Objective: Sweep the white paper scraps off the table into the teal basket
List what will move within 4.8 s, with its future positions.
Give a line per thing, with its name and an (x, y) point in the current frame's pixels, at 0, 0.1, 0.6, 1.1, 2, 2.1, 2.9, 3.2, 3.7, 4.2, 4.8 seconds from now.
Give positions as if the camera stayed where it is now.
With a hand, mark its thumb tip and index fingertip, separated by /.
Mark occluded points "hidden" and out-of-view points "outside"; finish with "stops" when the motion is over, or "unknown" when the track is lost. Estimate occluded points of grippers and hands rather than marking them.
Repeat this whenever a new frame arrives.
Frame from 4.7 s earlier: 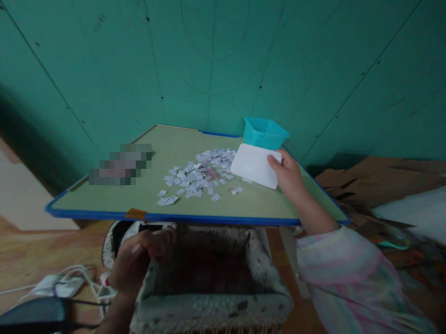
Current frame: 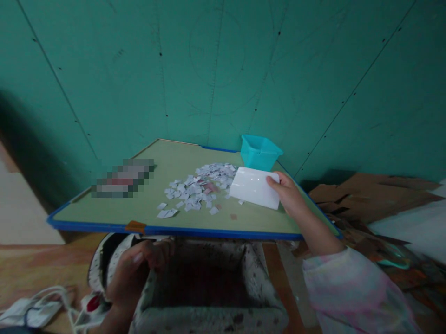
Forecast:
white plastic scraper card: (255, 187) (255, 187) (249, 195) (243, 193) (243, 204) (241, 206) (236, 215) (246, 200) (245, 203) (266, 189) (238, 189)
fabric-lined wicker basket: (209, 289) (210, 289) (209, 289) (207, 284) (220, 280) (221, 281) (221, 286) (222, 286) (218, 287) (215, 285) (208, 277)
left hand: (141, 255)/(153, 271) (143, 256)/(155, 272) (139, 257)/(152, 273) (141, 259)/(155, 274) (151, 248)/(165, 264) (153, 246)/(168, 263) (154, 246)/(168, 264) (151, 249)/(164, 265) (145, 250)/(159, 267) (140, 255)/(153, 270) (138, 255)/(152, 272)
right hand: (265, 177)/(268, 180) (265, 176)/(268, 180) (258, 183)/(261, 184) (252, 180)/(253, 181) (256, 192)/(257, 196) (253, 194)/(255, 198) (250, 201)/(253, 206) (258, 190)/(260, 194) (261, 194)/(263, 197) (276, 181)/(278, 185) (250, 189)/(248, 190)

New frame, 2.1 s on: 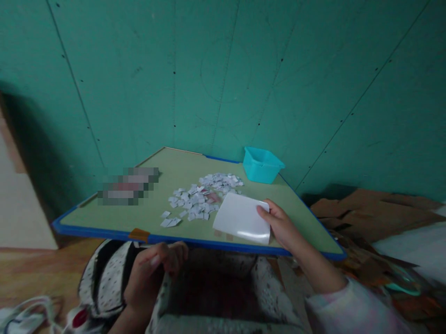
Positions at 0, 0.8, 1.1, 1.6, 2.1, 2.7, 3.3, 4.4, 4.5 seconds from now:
white plastic scraper card: (242, 218) (238, 227) (248, 212) (247, 215) (268, 202) (241, 201) (233, 194) (219, 204) (227, 197)
fabric-lined wicker basket: (223, 297) (223, 302) (223, 303) (220, 303) (217, 302) (209, 292) (212, 292) (219, 304) (219, 304)
pink scraps: (213, 198) (213, 198) (213, 198) (213, 198) (213, 198) (216, 197) (214, 202) (233, 219) (233, 221)
left hand: (158, 257)/(170, 275) (159, 256)/(170, 276) (155, 260)/(166, 277) (149, 260)/(162, 279) (143, 265)/(155, 282) (141, 265)/(153, 284) (142, 264)/(152, 284) (153, 267)/(160, 285) (150, 267)/(158, 285)
right hand: (255, 206)/(257, 211) (252, 214)/(255, 219) (261, 203)/(262, 207) (263, 207)/(265, 211) (278, 194)/(279, 199) (253, 201)/(250, 203) (244, 191)/(241, 191) (236, 205)/(232, 205) (239, 201)/(236, 201)

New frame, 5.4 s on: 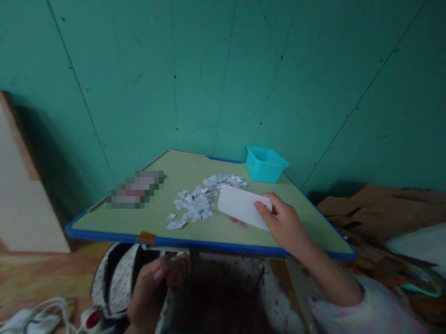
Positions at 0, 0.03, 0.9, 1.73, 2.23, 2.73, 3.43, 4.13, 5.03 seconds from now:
white plastic scraper card: (244, 207) (242, 207) (272, 212) (263, 204) (247, 214) (242, 217) (248, 212) (241, 222) (232, 190)
fabric-lined wicker basket: (226, 298) (226, 298) (226, 308) (225, 307) (230, 309) (232, 310) (233, 313) (232, 313) (228, 312)
pink scraps: (238, 222) (238, 222) (238, 222) (238, 222) (233, 233) (232, 240) hidden hidden hidden
left hand: (159, 269)/(170, 289) (160, 269)/(171, 290) (158, 268)/(171, 287) (158, 266)/(170, 282) (157, 266)/(170, 281) (163, 260)/(174, 278) (160, 262)/(173, 277) (162, 265)/(174, 281) (159, 264)/(171, 283)
right hand: (255, 203)/(255, 207) (254, 203)/(253, 207) (285, 204)/(286, 208) (275, 197)/(276, 200) (260, 206)/(263, 211) (254, 207)/(256, 210) (260, 204)/(262, 206) (254, 211)/(256, 214) (241, 184)/(245, 186)

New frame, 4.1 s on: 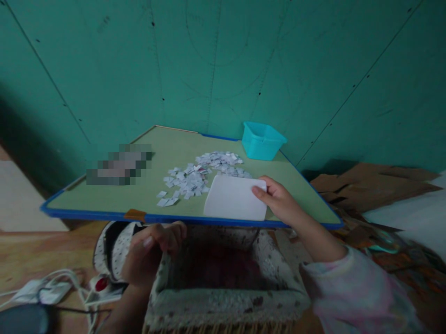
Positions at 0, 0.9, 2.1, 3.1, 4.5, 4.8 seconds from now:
white plastic scraper card: (236, 198) (227, 166) (239, 169) (246, 177) (253, 188) (253, 191)
right hand: (251, 186)/(252, 190) (237, 159)/(241, 162) (248, 162)/(252, 166) (257, 167)/(258, 170) (266, 179)/(268, 183) (266, 181)/(268, 185)

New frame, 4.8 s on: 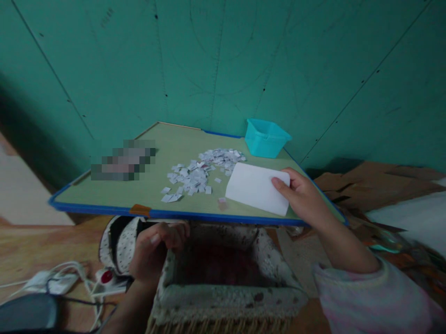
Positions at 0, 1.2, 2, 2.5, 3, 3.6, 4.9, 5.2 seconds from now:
white plastic scraper card: (258, 188) (247, 182) (240, 181) (235, 173) (235, 174) (231, 175) (233, 191) (229, 193)
right hand: (271, 178)/(273, 183) (260, 178)/(262, 181) (252, 176)/(253, 178) (244, 168)/(246, 170) (246, 166)/(249, 168) (242, 166)/(244, 167) (242, 182)/(245, 183) (239, 183)/(244, 184)

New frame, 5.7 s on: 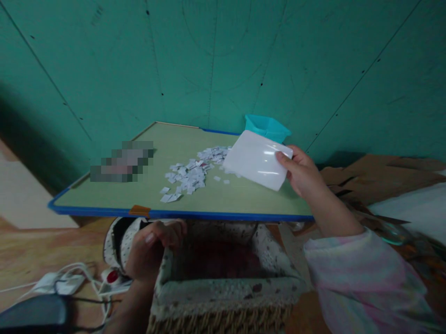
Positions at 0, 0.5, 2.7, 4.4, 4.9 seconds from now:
white plastic scraper card: (257, 160) (263, 167) (250, 162) (278, 174) (273, 172)
right hand: (274, 153)/(276, 157) (273, 157)/(280, 163) (260, 151)/(264, 155) (287, 161)/(290, 163) (285, 160)/(289, 164)

